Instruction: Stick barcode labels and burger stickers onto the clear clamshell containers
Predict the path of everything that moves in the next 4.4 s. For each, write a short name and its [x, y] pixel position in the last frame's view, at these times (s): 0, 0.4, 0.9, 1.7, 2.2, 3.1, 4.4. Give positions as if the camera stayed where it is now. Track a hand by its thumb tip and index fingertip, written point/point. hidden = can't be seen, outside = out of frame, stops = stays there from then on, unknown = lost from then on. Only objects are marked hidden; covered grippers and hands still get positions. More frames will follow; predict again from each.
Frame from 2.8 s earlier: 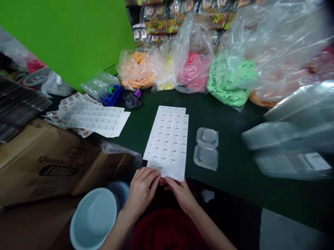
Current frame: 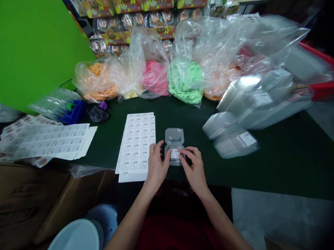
white barcode label sheet: [137, 147] [137, 147] [137, 147] [139, 147] [147, 155] [146, 155] [141, 148]
clear clamshell container: [174, 146] [180, 147] [227, 138] [232, 133] stops
small white barcode sticker: [175, 153] [186, 157] [227, 152] [249, 139] stops
small white barcode sticker: hidden hidden hidden hidden [148, 172] [146, 174] [159, 175]
left hand: [169, 150]/[165, 141] [172, 162]/[175, 150] [177, 161]/[178, 148] [143, 158]/[146, 147] [141, 181]/[147, 174] [146, 183]/[150, 182] [151, 172]/[153, 175]
right hand: [182, 155]/[178, 150] [176, 162]/[184, 145] [211, 158]/[222, 137] [206, 183]/[202, 177] [149, 184]/[150, 182] [146, 186]/[146, 192] [166, 177]/[165, 173]

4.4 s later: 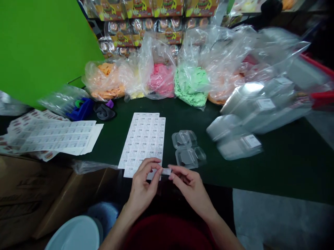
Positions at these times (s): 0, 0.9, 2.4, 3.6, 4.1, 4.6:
clear clamshell container: [191, 148] [182, 151] [183, 152] hidden [238, 136] [238, 136]
small white barcode sticker: [166, 172] [166, 148] [187, 160] hidden hidden hidden
left hand: [158, 168]/[160, 171] [161, 152]/[160, 150] [176, 160]/[176, 153] [143, 160]/[141, 151] [132, 170]/[135, 161] [132, 181]/[136, 178]
right hand: [173, 173]/[171, 169] [178, 167]/[181, 151] [185, 162]/[189, 148] unknown

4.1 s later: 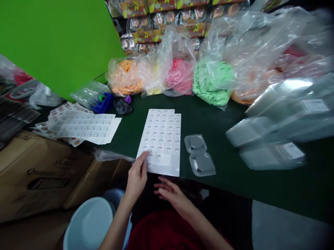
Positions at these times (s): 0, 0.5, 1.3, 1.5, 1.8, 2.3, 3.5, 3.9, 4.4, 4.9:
clear clamshell container: [199, 154] [199, 154] [199, 154] [199, 154] [199, 154] [199, 154] [201, 157] [200, 158] [201, 159] [231, 152]
small white barcode sticker: hidden [146, 167] [146, 166] [146, 166] [129, 156] [173, 177] [205, 168] [204, 166] [204, 168] [242, 169]
left hand: [146, 164]/[149, 155] [146, 174]/[149, 172] [147, 172]/[149, 174] [142, 169]/[144, 171] [127, 164]/[128, 162] [165, 178]/[165, 169] [201, 164]/[188, 148] [200, 167]/[199, 158] [188, 167]/[194, 162] [191, 168]/[196, 159]
right hand: [160, 189]/[158, 180] [149, 172]/[149, 172] [151, 173]/[150, 171] [152, 172]/[151, 174] [154, 174]/[151, 181] [173, 176]/[176, 180] [215, 168]/[212, 162] [206, 167]/[205, 161] [196, 175]/[205, 156] [228, 170]/[242, 150]

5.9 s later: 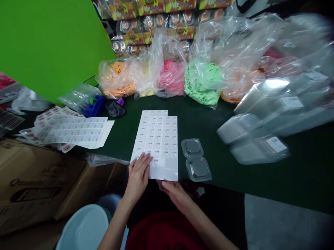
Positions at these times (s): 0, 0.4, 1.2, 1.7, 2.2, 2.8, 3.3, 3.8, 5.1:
clear clamshell container: [196, 159] [196, 159] [196, 159] [196, 159] [192, 158] [197, 158] [197, 158] [196, 157] [208, 152]
small white barcode sticker: [156, 160] [156, 168] [147, 158] [176, 183] [167, 160] [200, 166] [199, 167] [198, 167] [219, 164]
left hand: [147, 168]/[153, 159] [153, 177]/[158, 173] [144, 164]/[147, 161] [170, 178]/[173, 172] [163, 159]/[162, 160] [192, 162]/[193, 166] [194, 163]/[185, 147] [194, 166]/[191, 154] [187, 159]/[187, 152]
right hand: [163, 184]/[160, 176] [159, 180]/[159, 178] [158, 186]/[154, 200] [177, 177]/[180, 182] [197, 176]/[196, 157] [218, 168]/[214, 164] [216, 169]/[211, 166] [201, 168]/[199, 163] [207, 174]/[213, 151]

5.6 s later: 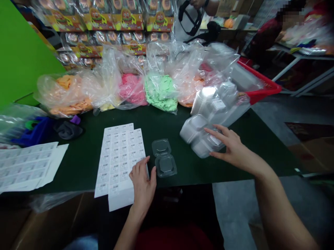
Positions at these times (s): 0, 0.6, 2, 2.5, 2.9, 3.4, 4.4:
small white barcode sticker: [198, 154] [217, 139] stops
small white barcode sticker: hidden [115, 190] [115, 196] [121, 194] [135, 198] [157, 166] [165, 164]
left hand: [153, 167]/[150, 158] [106, 190]/[111, 185] [111, 196]/[114, 198] [114, 207]/[116, 202] [127, 198]/[128, 193] [151, 165]/[152, 166] [163, 165]/[159, 154]
right hand: [206, 150]/[205, 130] [149, 221]/[146, 213] unknown

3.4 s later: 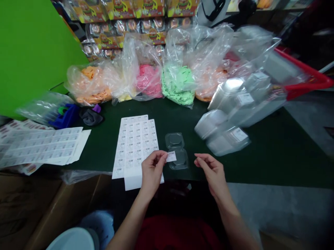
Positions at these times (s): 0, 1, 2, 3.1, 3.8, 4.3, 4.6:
clear clamshell container: [176, 151] [176, 149] [224, 127] [223, 128] [210, 121] [209, 123] hidden
stack of clear clamshell containers: [221, 135] [221, 135] [221, 135] [221, 135] [208, 127] [201, 131] [201, 131]
small white barcode sticker: [171, 156] [178, 156] [245, 129] [235, 132] [214, 123] [218, 128] hidden
left hand: [166, 154]/[166, 156] [176, 156]/[173, 146] [157, 153]/[155, 146] [155, 154]/[155, 150] [147, 156]/[144, 147] [133, 159]/[114, 149] [126, 155]/[120, 153]
right hand: [197, 157]/[195, 156] [182, 157]/[180, 155] [223, 151]/[227, 126] [236, 149]/[257, 133] [202, 139]/[222, 129] [167, 170]/[166, 159] [144, 167]/[144, 159]

